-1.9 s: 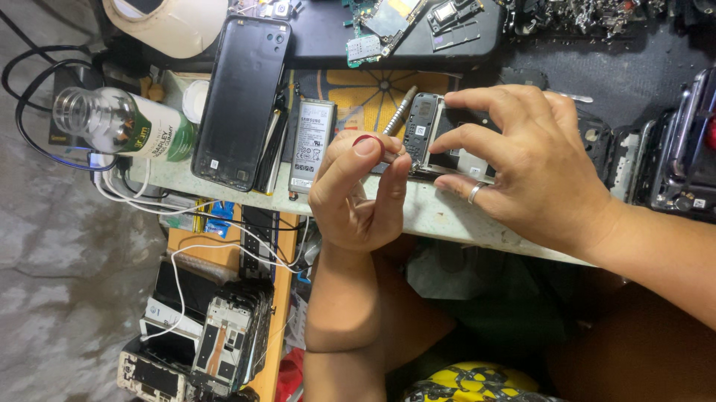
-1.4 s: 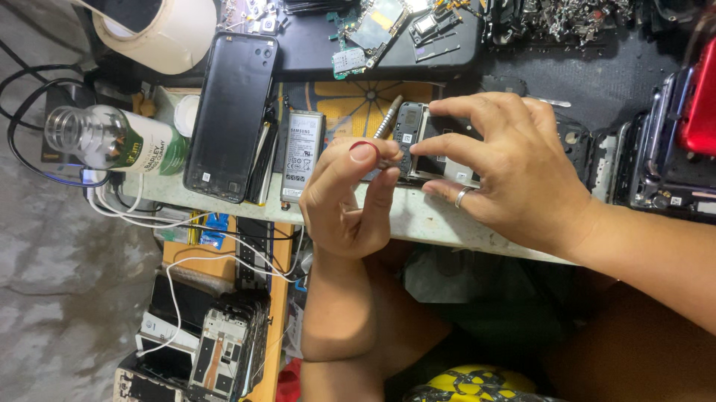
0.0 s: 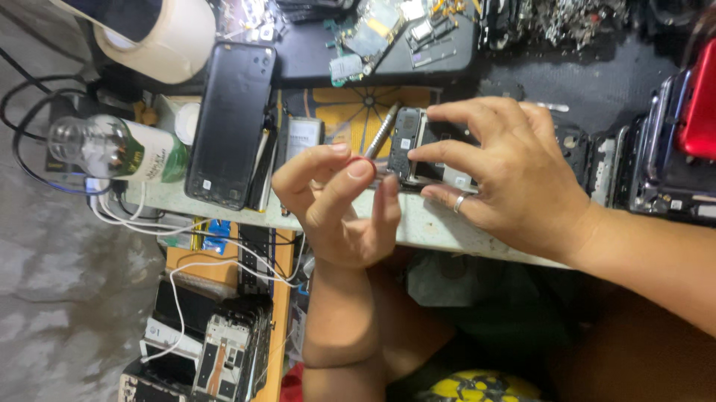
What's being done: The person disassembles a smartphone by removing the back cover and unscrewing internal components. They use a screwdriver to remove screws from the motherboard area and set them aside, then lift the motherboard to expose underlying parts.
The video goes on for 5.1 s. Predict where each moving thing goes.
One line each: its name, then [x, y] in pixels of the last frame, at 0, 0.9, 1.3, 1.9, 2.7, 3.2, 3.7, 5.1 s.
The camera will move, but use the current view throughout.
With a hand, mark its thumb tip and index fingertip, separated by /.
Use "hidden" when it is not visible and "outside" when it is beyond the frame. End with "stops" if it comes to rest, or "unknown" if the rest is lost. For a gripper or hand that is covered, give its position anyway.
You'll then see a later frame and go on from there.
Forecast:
red-capped precision screwdriver: [376, 172] [380, 175] [374, 170] [363, 160] [366, 171] [380, 167] [385, 177] [485, 174]
silver craft knife: [379, 137] [379, 137] [379, 137] [379, 137] [379, 137] [379, 137] [379, 137] [316, 167]
left hand: [390, 176]/[357, 168] [392, 174]/[356, 163] [385, 174]/[351, 160] [379, 167]/[326, 151] [382, 173]/[325, 161] [396, 173]/[339, 152] [391, 189]/[314, 220] [332, 175]/[318, 171]
right hand: [430, 196]/[419, 158] [429, 196]/[422, 155] [430, 196]/[420, 156] [428, 194]/[425, 168] [429, 191]/[427, 171] [430, 183]/[438, 170] [428, 197]/[435, 163] [479, 203]/[487, 143]

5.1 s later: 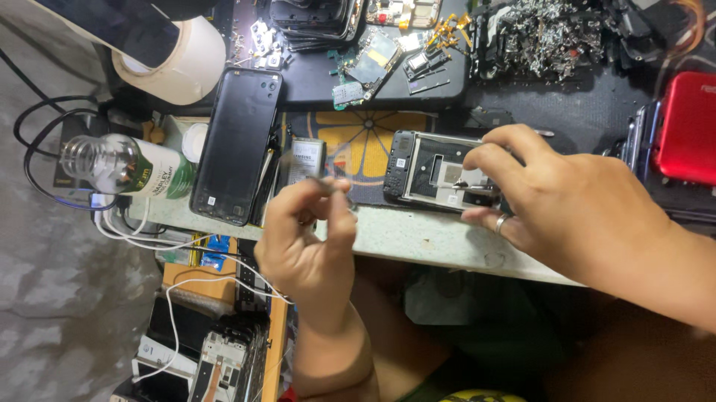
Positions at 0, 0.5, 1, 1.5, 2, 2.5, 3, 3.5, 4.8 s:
red-capped precision screwdriver: [483, 191] [478, 172] [475, 176] [479, 176] [479, 177] [479, 182] [477, 185] [469, 183] [471, 185]
silver craft knife: [324, 184] [323, 232] [349, 246] [369, 252] [372, 259] [387, 260] [377, 259] [389, 251] [388, 258]
left hand: [338, 192]/[324, 187] [360, 216]/[336, 210] [381, 215]/[352, 222] [403, 210]/[377, 213] [408, 211]/[386, 209] [411, 214]/[397, 214] [415, 209]/[390, 204] [410, 209]/[399, 201] [400, 200]/[392, 210]
right hand: [478, 219]/[484, 162] [457, 215]/[484, 139] [453, 218]/[476, 141] [455, 213]/[481, 139] [456, 218]/[479, 141] [457, 216]/[470, 150] [458, 220]/[467, 162] [453, 220]/[461, 156] [457, 219]/[463, 157]

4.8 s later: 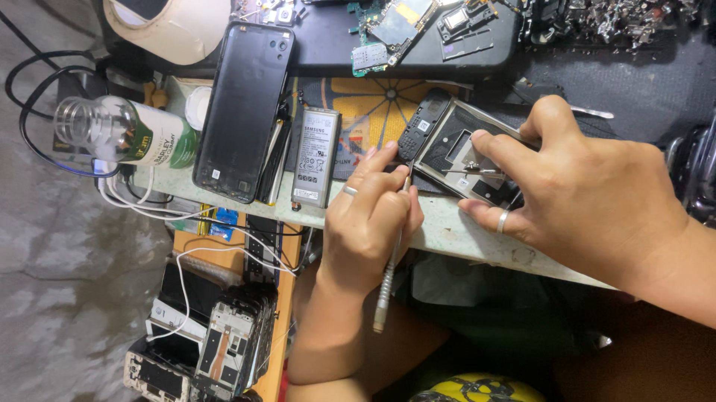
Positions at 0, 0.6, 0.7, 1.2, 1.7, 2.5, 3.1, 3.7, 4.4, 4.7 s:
red-capped precision screwdriver: [492, 172] [492, 172] [493, 172] [490, 172] [494, 180] [501, 181] [503, 181] [498, 191] [503, 190] [505, 185]
silver craft knife: [394, 251] [406, 256] [403, 254] [392, 249] [362, 222] [349, 118] stops
opened smartphone chassis: [475, 156] [475, 156] [476, 156] [478, 160] [478, 160] [482, 158] [482, 158] [480, 179] [488, 168] [485, 160]
black plastic speaker module: [421, 126] [421, 126] [421, 126] [420, 124] [398, 133] [406, 117] hidden hidden hidden hidden
left hand: [411, 185]/[401, 198] [418, 191]/[413, 191] [417, 196]/[411, 195] [408, 181]/[405, 183] [373, 167]/[365, 160] [394, 157]/[392, 128] [387, 166]/[385, 131] [570, 19]/[581, 3] unknown
right hand: [472, 209]/[486, 138] [474, 212]/[488, 141] [473, 212]/[487, 141] [470, 211]/[485, 143] [480, 213]/[486, 145] [482, 211]/[493, 144] [481, 213]/[492, 144] [479, 214]/[511, 153] stops

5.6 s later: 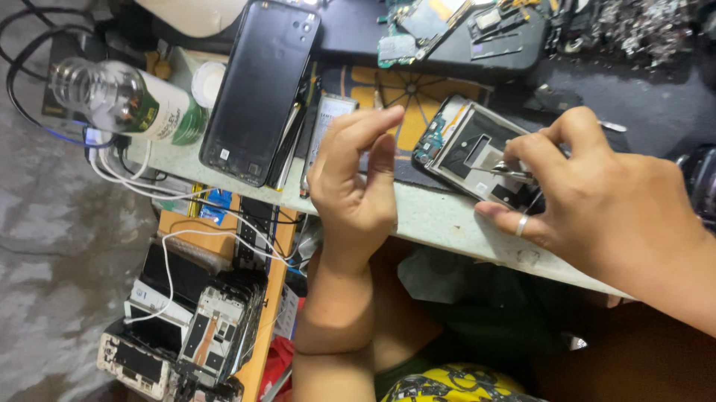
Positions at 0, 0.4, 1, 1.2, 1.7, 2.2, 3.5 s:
silver craft knife: [379, 103] [379, 103] [379, 103] [379, 103] [401, 172] [401, 179] [375, 190]
left hand: [391, 135]/[391, 118] [413, 142]/[416, 125] [371, 166]/[379, 145] [376, 170]/[382, 148] [399, 178]/[406, 153] [406, 232]/[423, 196] [372, 220]/[349, 206]

